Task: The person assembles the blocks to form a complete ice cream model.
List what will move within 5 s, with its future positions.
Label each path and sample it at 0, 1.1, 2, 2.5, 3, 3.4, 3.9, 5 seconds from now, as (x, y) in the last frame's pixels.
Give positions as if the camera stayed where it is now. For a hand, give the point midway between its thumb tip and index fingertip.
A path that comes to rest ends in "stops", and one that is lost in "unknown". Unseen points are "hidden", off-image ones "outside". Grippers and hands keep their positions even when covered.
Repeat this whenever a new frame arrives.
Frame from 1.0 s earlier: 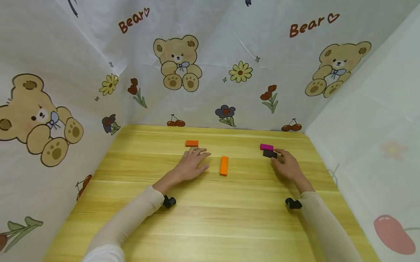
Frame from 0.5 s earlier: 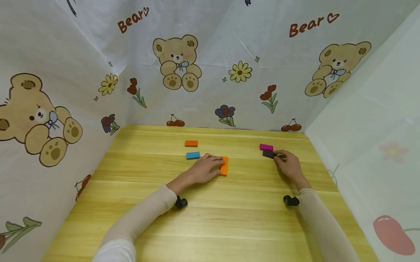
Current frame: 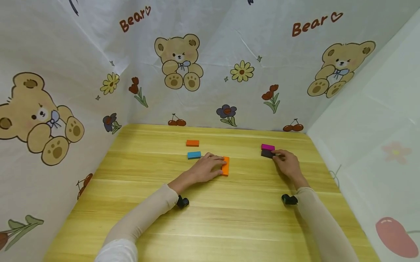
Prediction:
black block: (268, 154) (250, 151) (234, 150) (229, 150) (229, 150) (229, 151) (229, 154) (229, 157)
left hand: (228, 168) (231, 171) (231, 171) (231, 171) (231, 153) (229, 150) (228, 154) (228, 157)
right hand: (277, 154) (258, 152) (241, 150) (235, 150) (236, 150) (236, 151) (236, 155) (237, 157)

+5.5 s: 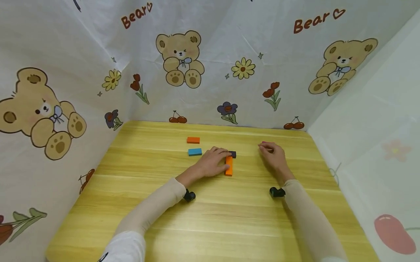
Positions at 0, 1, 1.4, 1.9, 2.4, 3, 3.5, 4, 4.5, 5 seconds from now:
magenta block: (268, 145) (268, 146) (267, 145) (258, 145) (251, 144) (243, 144) (238, 143) (233, 143) (230, 144) (229, 144)
right hand: (263, 146) (277, 146) (275, 146) (267, 145) (258, 145) (251, 144) (246, 143) (241, 143) (238, 143) (237, 144)

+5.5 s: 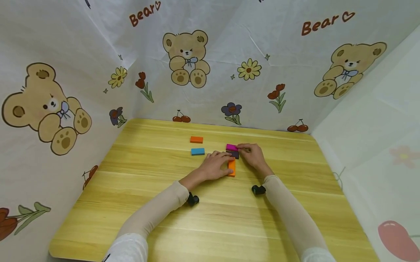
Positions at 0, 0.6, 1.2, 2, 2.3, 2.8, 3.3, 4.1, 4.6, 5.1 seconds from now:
short red-orange block: (196, 140) (196, 140) (196, 140) (198, 140) (198, 140) (202, 140) (205, 140) (210, 140) (216, 140) (223, 140)
left hand: (237, 165) (237, 165) (227, 156) (197, 139) (197, 139) (201, 139) (204, 139) (210, 139) (216, 139) (223, 140)
right hand: (240, 148) (239, 152) (235, 158) stops

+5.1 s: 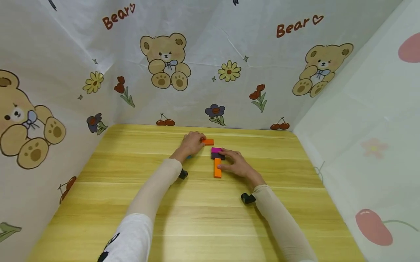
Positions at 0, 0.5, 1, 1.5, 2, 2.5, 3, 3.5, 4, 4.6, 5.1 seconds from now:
short red-orange block: (208, 142) (215, 142) (218, 142) (219, 142) (218, 145) stops
left hand: (208, 142) (215, 141) (219, 141) (219, 141) (219, 144) (219, 144) (215, 144) (192, 148) (185, 152) (186, 152) (186, 148)

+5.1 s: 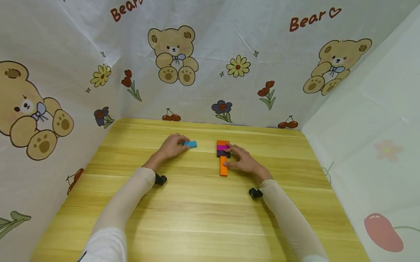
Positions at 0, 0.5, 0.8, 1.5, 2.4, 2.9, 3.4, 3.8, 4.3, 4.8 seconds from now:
blue block: (190, 144) (191, 141) (192, 140) (193, 138) (200, 136) (203, 135) (208, 135) (212, 135) (217, 134) (221, 134)
left hand: (192, 144) (191, 140) (191, 139) (192, 137) (200, 135) (203, 135) (208, 134) (211, 134) (214, 133) (218, 134)

